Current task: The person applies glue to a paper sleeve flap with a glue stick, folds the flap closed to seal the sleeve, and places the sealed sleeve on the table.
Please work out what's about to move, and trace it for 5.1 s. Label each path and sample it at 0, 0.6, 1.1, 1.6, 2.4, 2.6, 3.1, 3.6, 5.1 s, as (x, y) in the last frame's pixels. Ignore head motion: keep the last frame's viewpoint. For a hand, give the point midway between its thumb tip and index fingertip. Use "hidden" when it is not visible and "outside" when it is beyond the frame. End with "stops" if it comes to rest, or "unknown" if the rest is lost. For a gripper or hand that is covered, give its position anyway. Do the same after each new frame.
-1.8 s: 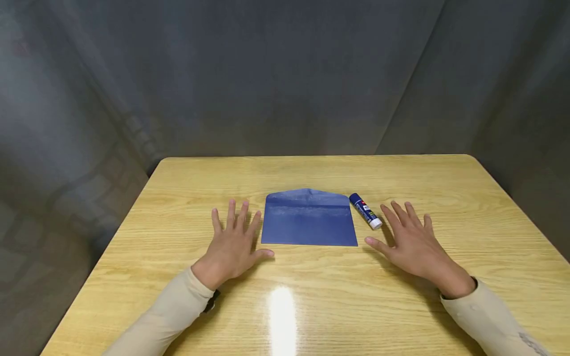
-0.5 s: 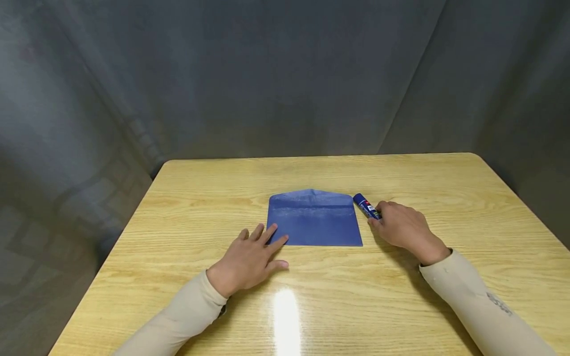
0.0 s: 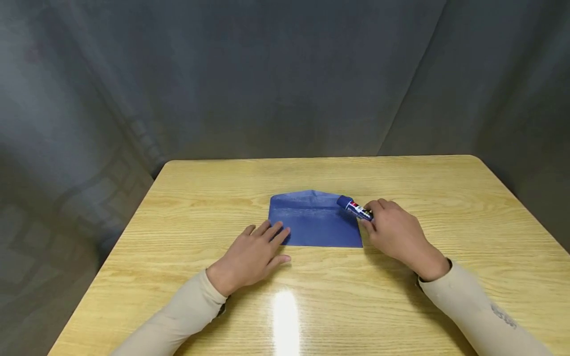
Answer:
blue and white glue stick: (358, 211) (315, 250) (314, 250) (314, 253) (316, 254) (315, 251) (317, 250) stops
dark blue glue stick cap: (343, 202) (293, 249) (292, 249) (293, 253) (295, 254) (293, 252) (293, 248) (286, 236) (238, 220)
left hand: (293, 246) (302, 250) (302, 254) (301, 258) (301, 260) (300, 258) (301, 253) (293, 240) (240, 224)
right hand: (370, 219) (325, 253) (322, 253) (322, 256) (325, 256) (326, 254) (328, 252) (333, 246) (327, 250)

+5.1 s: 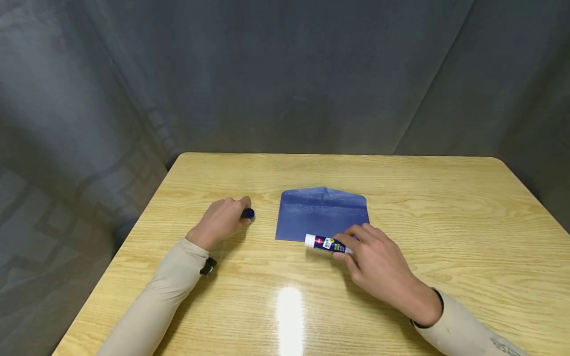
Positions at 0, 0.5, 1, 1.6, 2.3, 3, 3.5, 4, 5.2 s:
left hand: (251, 218) (257, 222) (252, 218) (282, 228) (318, 256) (315, 246) (314, 247) (317, 249) (313, 244)

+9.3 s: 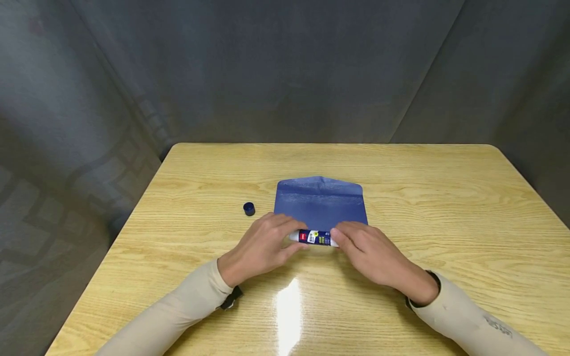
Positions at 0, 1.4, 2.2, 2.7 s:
blue and white glue stick: (313, 236) (323, 240) (313, 203) (292, 184)
right hand: (338, 244) (323, 247) (313, 209) (294, 184)

